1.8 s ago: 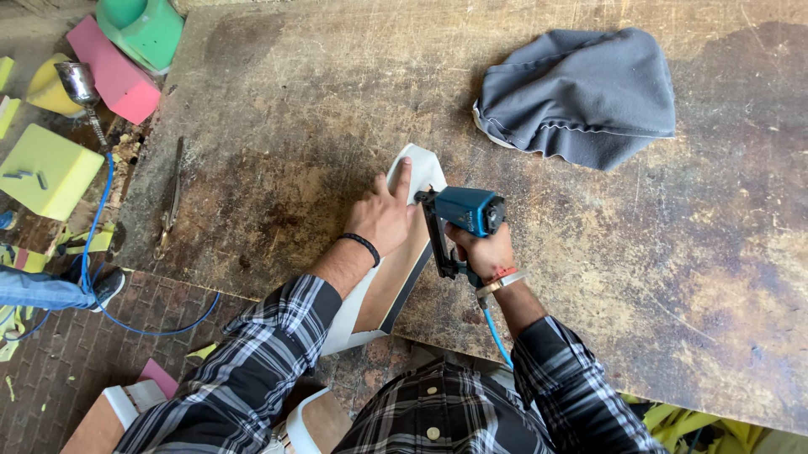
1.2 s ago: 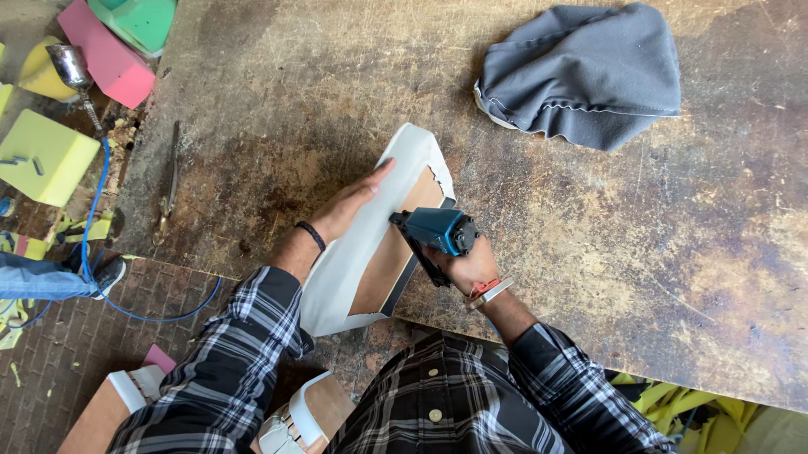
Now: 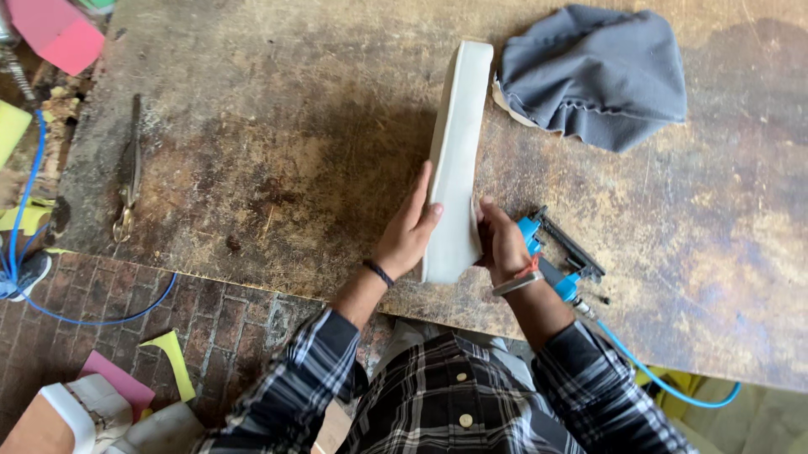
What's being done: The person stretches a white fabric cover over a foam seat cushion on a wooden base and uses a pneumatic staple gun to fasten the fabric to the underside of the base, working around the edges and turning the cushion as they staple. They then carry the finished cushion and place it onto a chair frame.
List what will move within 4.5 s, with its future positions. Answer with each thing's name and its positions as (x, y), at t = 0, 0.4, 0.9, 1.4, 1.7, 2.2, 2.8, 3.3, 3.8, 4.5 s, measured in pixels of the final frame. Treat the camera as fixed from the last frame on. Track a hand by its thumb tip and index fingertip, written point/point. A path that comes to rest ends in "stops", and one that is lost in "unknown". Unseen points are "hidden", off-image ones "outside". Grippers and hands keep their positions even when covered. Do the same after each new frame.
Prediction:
white upholstered seat cushion with wooden base: (457, 164) (451, 164) (461, 167) (444, 164) (420, 147) (419, 162) (423, 155) (421, 155) (413, 159) (404, 161)
blue pneumatic staple gun: (555, 252) (555, 252) (555, 252) (555, 252) (555, 252) (553, 254) (486, 206) (452, 219) (463, 237) (458, 258)
left hand: (439, 204)/(426, 163) (419, 214)/(420, 177) (448, 183)/(446, 139) (440, 178)/(438, 135) (404, 216)/(386, 176) (399, 210)/(389, 161) (408, 211)/(399, 162) (403, 223)/(390, 160) (395, 242)/(376, 209) (398, 259)/(373, 204)
right hand: (484, 200)/(462, 220) (477, 201)/(460, 202) (491, 204)/(473, 202) (463, 204)/(446, 207) (417, 204)/(405, 217) (480, 237)/(497, 227) (476, 218)/(477, 206) (452, 234)/(449, 219) (464, 252)/(459, 236) (465, 277)/(456, 260)

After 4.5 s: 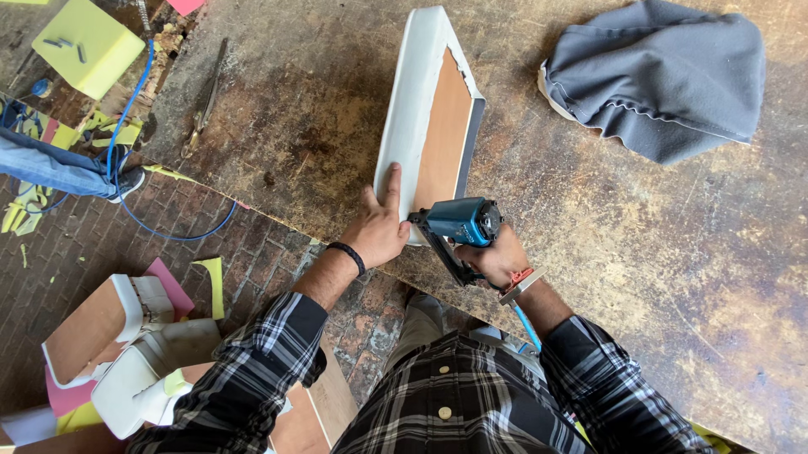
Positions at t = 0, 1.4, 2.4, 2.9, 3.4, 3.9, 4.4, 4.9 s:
white upholstered seat cushion with wooden base: (428, 129) (475, 185) (458, 204) (444, 187) (438, 184) (430, 177) (420, 174) (423, 174)
blue pneumatic staple gun: (457, 232) (585, 248) (585, 248) (585, 248) (585, 248) (585, 248) (585, 248) (497, 223)
left hand: (403, 222)/(390, 164) (426, 190)/(415, 187) (456, 185)/(482, 191) (429, 155)/(458, 139) (431, 162)/(437, 125) (431, 162)/(432, 115) (414, 170)/(431, 144) (420, 191)/(437, 146)
right hand: (461, 254)/(459, 237) (512, 248)/(528, 239) (467, 196)/(476, 199) (483, 159)/(466, 169) (475, 169)/(457, 175) (460, 155)/(439, 172) (499, 217)/(527, 205) (484, 229)/(494, 229)

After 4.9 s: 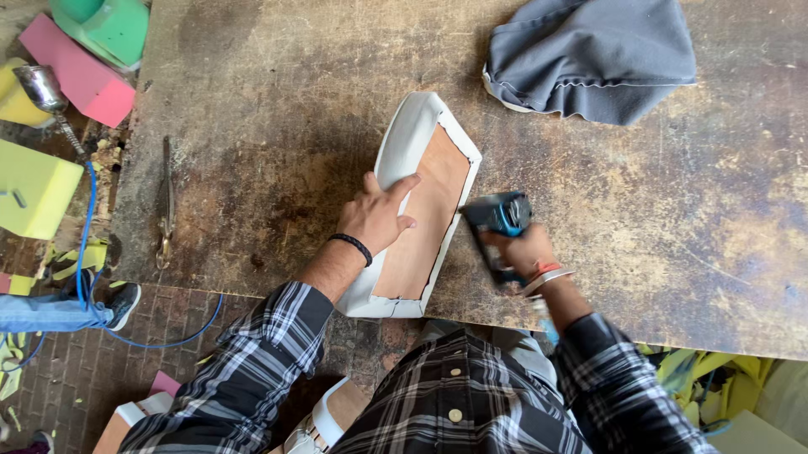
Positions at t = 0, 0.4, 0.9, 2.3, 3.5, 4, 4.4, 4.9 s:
white upholstered seat cushion with wooden base: (410, 208) (409, 207) (433, 252) (395, 225) (435, 181) stops
blue pneumatic staple gun: (496, 230) (450, 232) (579, 241) (572, 239) (226, 275) (168, 209) (174, 186) (151, 187)
left hand: (412, 224)/(414, 177) (404, 226)/(414, 175) (457, 258)/(436, 190) (406, 214)/(382, 167) (215, 322)/(205, 305) (171, 273)/(167, 260) (134, 238)/(137, 233) (79, 208)/(57, 197)
right hand: (485, 239)/(493, 235) (441, 241)/(444, 221) (532, 247)/(561, 215) (551, 259)/(577, 217) (255, 251)/(254, 251) (199, 199)/(202, 199) (186, 179)/(192, 175) (165, 186)/(173, 182)

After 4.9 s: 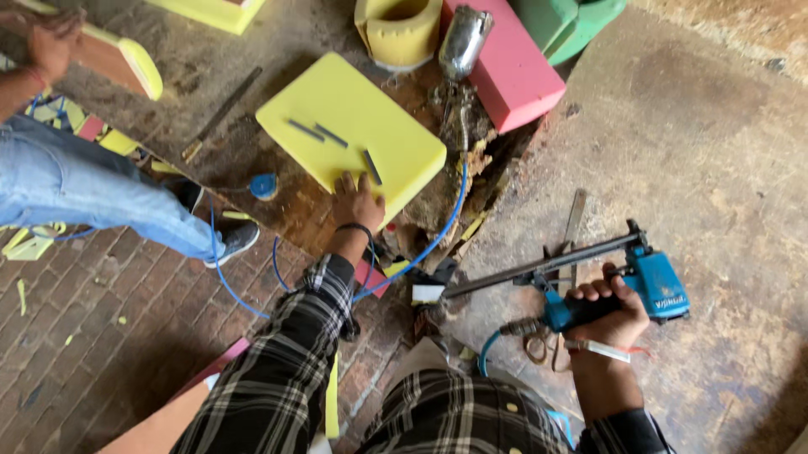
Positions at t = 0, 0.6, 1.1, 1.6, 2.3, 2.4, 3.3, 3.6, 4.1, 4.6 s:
white upholstered seat cushion with wooden base: outside outside outside outside outside (763, 407) (725, 417) (752, 447) outside (744, 444)
blue pneumatic staple gun: (612, 277) (597, 300) (665, 431) outside outside outside outside stops
strip of metal staples: (371, 166) (381, 160) (685, 405) hidden hidden hidden hidden hidden hidden hidden
left hand: (385, 190)/(364, 163) (390, 167)/(385, 160) (626, 374)/(643, 366) outside outside outside outside outside outside outside
right hand: (620, 282)/(609, 270) (601, 298)/(593, 281) (670, 445)/(659, 406) outside outside outside outside outside outside outside

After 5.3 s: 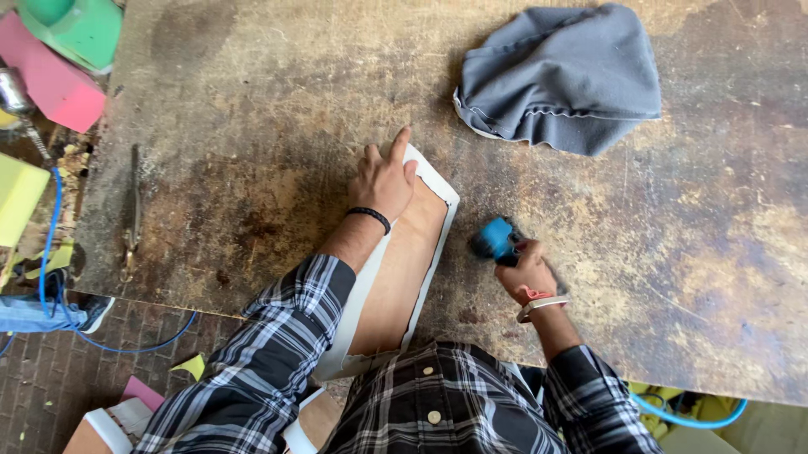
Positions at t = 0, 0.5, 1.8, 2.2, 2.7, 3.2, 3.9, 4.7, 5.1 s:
white upholstered seat cushion with wooden base: (389, 265) (391, 271) (386, 265) (385, 262) (383, 259) (384, 197) (394, 194) (400, 203) (409, 194)
blue pneumatic staple gun: (502, 246) (470, 190) (465, 210) (441, 245) (449, 255) (538, 262) stops
left hand: (416, 165)/(405, 126) (420, 178)/(411, 132) (406, 225)/(397, 166) (402, 259)/(391, 165) (377, 292)/(366, 207) (386, 229)/(365, 171) (349, 248)/(351, 211) (384, 215)/(375, 167) (388, 253)/(378, 209)
right hand: (497, 266)/(527, 240) (461, 204)/(461, 200) (457, 227)/(458, 210) (440, 259)/(445, 244) (446, 271)/(460, 264) (473, 259)/(481, 239) (404, 229)/(390, 232) (406, 234)/(390, 235) (402, 232)/(386, 240)

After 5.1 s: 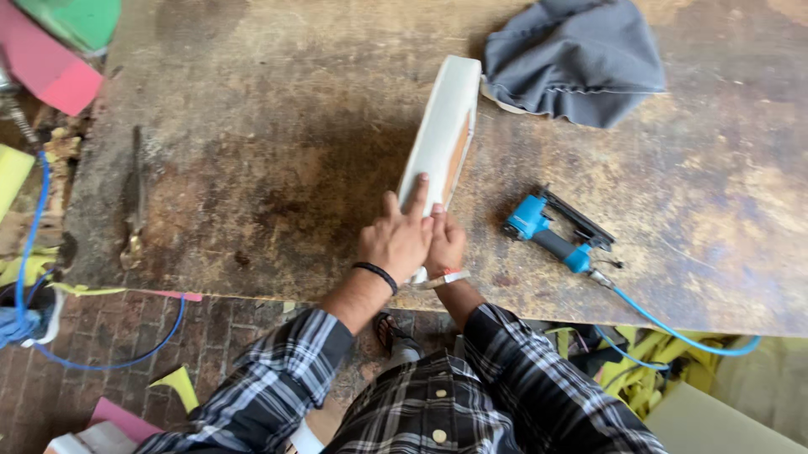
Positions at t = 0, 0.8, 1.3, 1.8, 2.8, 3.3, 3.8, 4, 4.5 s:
white upholstered seat cushion with wooden base: (441, 164) (420, 168) (422, 166) (420, 168) (412, 162) (423, 164) stops
blue pneumatic staple gun: (558, 228) (507, 208) (456, 206) (465, 222) (521, 244) (521, 244) (503, 242) (468, 249) (438, 256)
left hand: (427, 218)/(416, 176) (396, 217)/(390, 167) (397, 221)/(396, 165) (404, 233)/(391, 166) (358, 236)/(357, 205) (391, 242)/(380, 201) (386, 245)/(376, 199) (387, 245)/(376, 196) (390, 260)/(378, 203)
right hand: (439, 199)/(420, 209) (488, 227)/(500, 208) (449, 216)/(450, 198) (451, 237)/(458, 220) (383, 245)/(378, 253) (411, 256)/(412, 250) (476, 259)/(501, 219) (460, 261)/(461, 239) (433, 271)/(442, 254)

